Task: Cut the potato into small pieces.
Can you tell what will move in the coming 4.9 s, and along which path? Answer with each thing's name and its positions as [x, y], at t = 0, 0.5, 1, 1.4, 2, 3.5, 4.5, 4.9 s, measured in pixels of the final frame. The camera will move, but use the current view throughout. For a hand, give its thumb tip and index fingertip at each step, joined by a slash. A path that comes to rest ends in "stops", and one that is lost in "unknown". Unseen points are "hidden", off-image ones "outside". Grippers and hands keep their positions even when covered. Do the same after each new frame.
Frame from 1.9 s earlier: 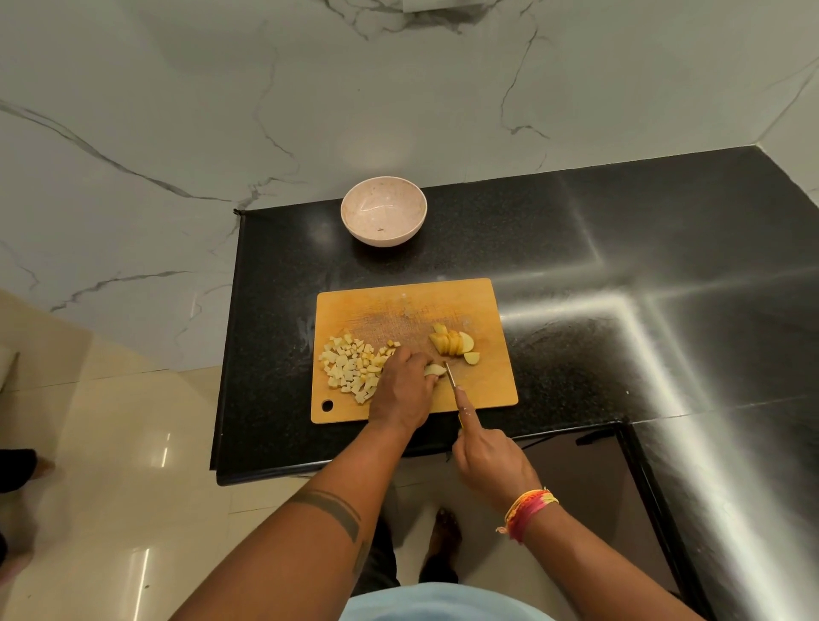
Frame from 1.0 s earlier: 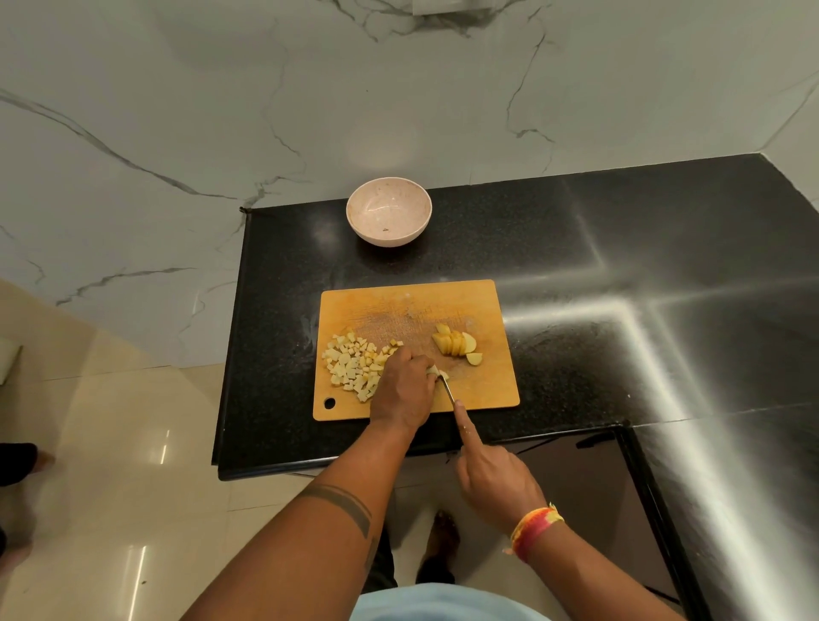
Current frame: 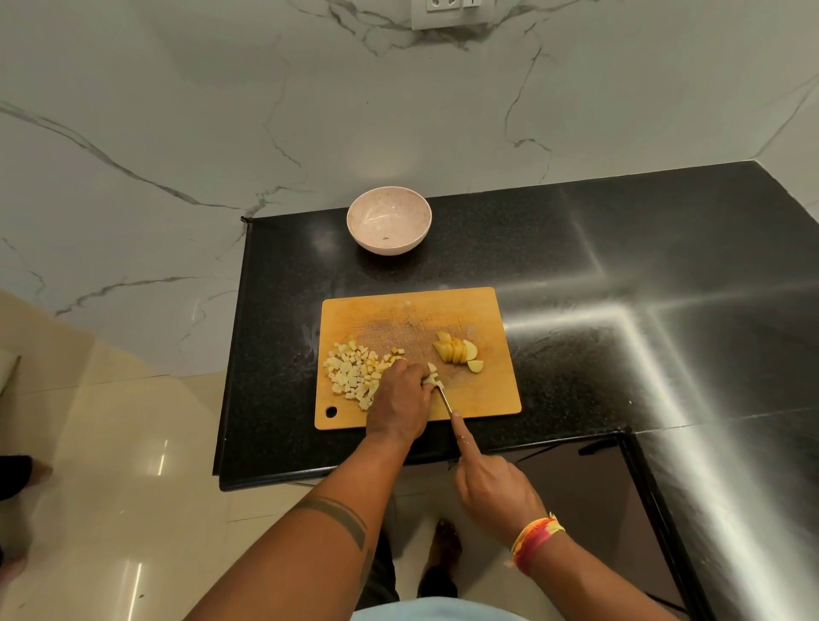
yellow-handled knife: [448, 406] [439, 394] [456, 405] [422, 386] [457, 370] [461, 389] [448, 390] [453, 412]
potato slice: [433, 376] [433, 377] [433, 376] [414, 376] hidden hidden hidden hidden
left hand: [431, 379]/[427, 371] [424, 379]/[423, 374] [422, 374]/[421, 366] [408, 373]/[406, 360] [442, 350]/[441, 338] [451, 376]/[440, 354] [437, 384]/[435, 369] [441, 385]/[436, 368]
right hand: [462, 465]/[462, 405] [451, 444]/[447, 387] [468, 460]/[471, 401] [424, 439]/[431, 386] [460, 417]/[465, 364] [467, 437]/[472, 385] [452, 441]/[458, 388] [462, 472]/[470, 412]

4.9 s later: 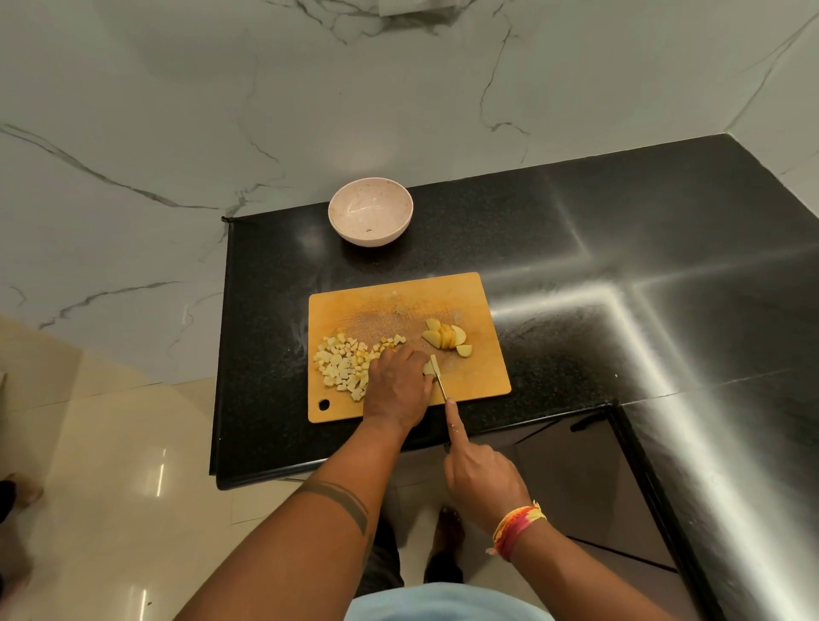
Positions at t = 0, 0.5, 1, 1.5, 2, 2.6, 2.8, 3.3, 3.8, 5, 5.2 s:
yellow-handled knife: [444, 396] [437, 380] [439, 387] [459, 384] [451, 381] [451, 381] [456, 379] [452, 379] [447, 379] [443, 380] [435, 376]
left hand: [431, 370]/[426, 354] [425, 370]/[423, 354] [427, 368]/[420, 356] [427, 367]/[419, 353] [420, 358]/[415, 356] [439, 363]/[429, 352] [437, 361]/[428, 348] [425, 364]/[426, 344] stops
right hand: [456, 453]/[460, 395] [446, 430]/[447, 376] [450, 441]/[451, 384] [465, 433]/[471, 379] [457, 430]/[462, 378] [457, 426]/[460, 376] [461, 421]/[465, 373] [457, 425]/[462, 376] [454, 427]/[456, 375] [451, 429]/[454, 375] [445, 426]/[447, 372]

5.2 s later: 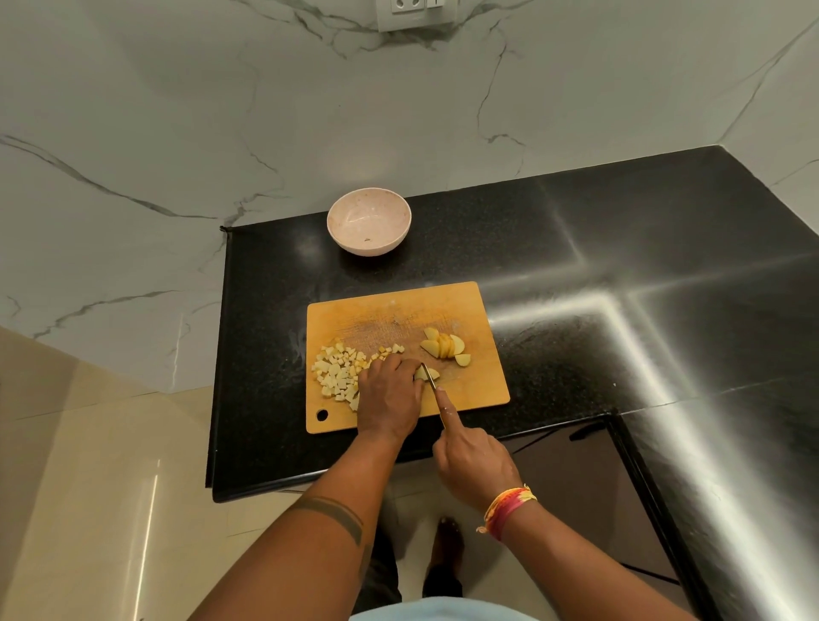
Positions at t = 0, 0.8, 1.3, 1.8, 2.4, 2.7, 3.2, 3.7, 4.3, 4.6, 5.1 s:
yellow-handled knife: [434, 387] [438, 397] [444, 389] [427, 360] [449, 371] [446, 390] [449, 393] [444, 385] [438, 379] [444, 399] [438, 385]
potato slice: [429, 346] [429, 346] [429, 346] [429, 346] [431, 354] [427, 379] [430, 378] stops
left hand: [421, 374]/[416, 360] [420, 375]/[414, 363] [423, 373]/[416, 356] [397, 350]/[400, 339] [436, 361]/[431, 347] [430, 382]/[428, 364] [429, 383]/[422, 361] [427, 379]/[424, 355] [426, 373]/[425, 364] [429, 380]/[425, 364] [422, 376]/[420, 362]
right hand: [444, 437]/[446, 383] [448, 452]/[449, 394] [446, 443]/[454, 388] [434, 410]/[436, 357] [452, 418]/[458, 366] [452, 438]/[455, 385] [457, 440]/[459, 388] [451, 433]/[454, 380] [444, 434]/[449, 380] [458, 462]/[460, 401] [444, 437]/[447, 383]

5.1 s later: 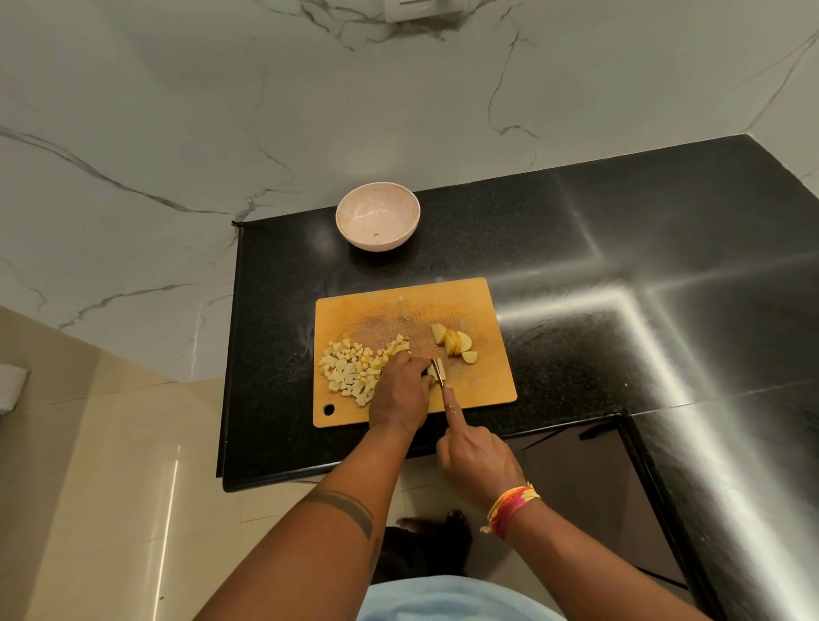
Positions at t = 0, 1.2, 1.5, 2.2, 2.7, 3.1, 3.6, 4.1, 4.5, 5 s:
yellow-handled knife: [443, 383] [463, 382] [454, 384] [443, 378] [438, 378] [441, 387] [433, 378] [447, 387] [438, 375] [450, 352]
left hand: [428, 373]/[426, 358] [442, 365]/[437, 351] [429, 368]/[426, 348] [426, 363]/[427, 355] [423, 368]/[424, 354] [425, 365]/[423, 356] [418, 368]/[420, 361] [417, 364]/[416, 356] [428, 366]/[423, 357] [434, 339]/[436, 325]
right hand: [448, 435]/[452, 381] [469, 432]/[473, 378] [459, 433]/[464, 381] [452, 432]/[455, 378] [447, 428]/[448, 373] [450, 441]/[451, 384] [441, 427]/[442, 373] [460, 445]/[462, 387] [439, 428]/[447, 374] [454, 402]/[460, 350]

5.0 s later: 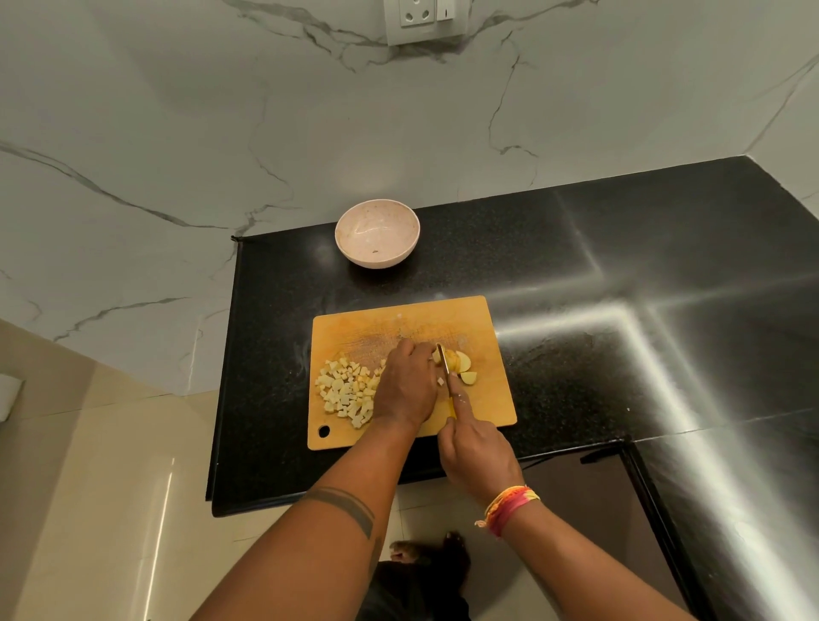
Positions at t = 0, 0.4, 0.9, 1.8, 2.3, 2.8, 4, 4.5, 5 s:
yellow-handled knife: [448, 374] [456, 371] [451, 408] [438, 401] [450, 428] [437, 407] [452, 413] [439, 402] [441, 419]
potato slice: [436, 356] [442, 353] [434, 392] [432, 397] [436, 399] [434, 396] stops
left hand: [432, 359]/[434, 344] [433, 356]/[440, 342] [434, 399]/[430, 386] [430, 397]/[429, 381] [431, 401]/[426, 383] [421, 403]/[425, 390] [424, 401]/[421, 375] [423, 394]/[422, 373] [424, 391]/[422, 375]
right hand: [452, 425]/[459, 371] [459, 421]/[467, 370] [455, 462]/[462, 406] [447, 456]/[448, 398] [464, 495]/[466, 430] [444, 458]/[445, 402] [461, 468]/[462, 410] [445, 454]/[447, 398] [451, 482]/[454, 419]

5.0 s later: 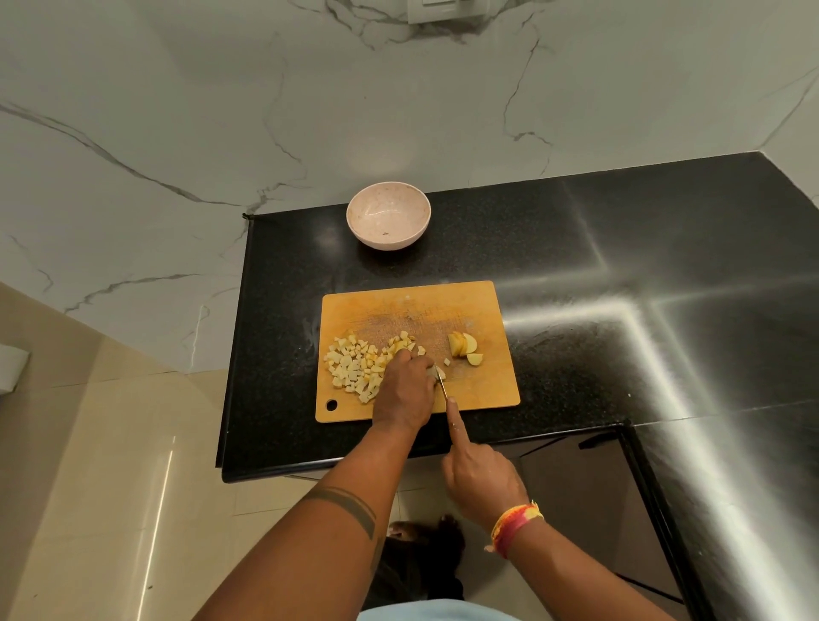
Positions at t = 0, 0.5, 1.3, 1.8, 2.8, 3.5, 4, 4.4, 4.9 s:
yellow-handled knife: [447, 397] [437, 381] [432, 382] [449, 396] [438, 370] [434, 356] [467, 351] [471, 354] [462, 351]
potato slice: [438, 373] [435, 375] [434, 374] [435, 372] [429, 359] [417, 346] hidden hidden hidden
left hand: [430, 370]/[429, 355] [425, 371]/[424, 360] [418, 374]/[420, 365] [420, 370]/[419, 360] [427, 363]/[424, 358] [405, 328]/[410, 326] [457, 351]/[458, 327] [453, 347]/[457, 327] [452, 345]/[450, 324]
right hand: [455, 457]/[460, 397] [441, 431]/[445, 378] [437, 432]/[441, 379] [458, 456]/[466, 395] [436, 420]/[448, 369] [434, 386]/[432, 337] [463, 372]/[473, 337] [474, 381]/[473, 341] [465, 381]/[467, 336]

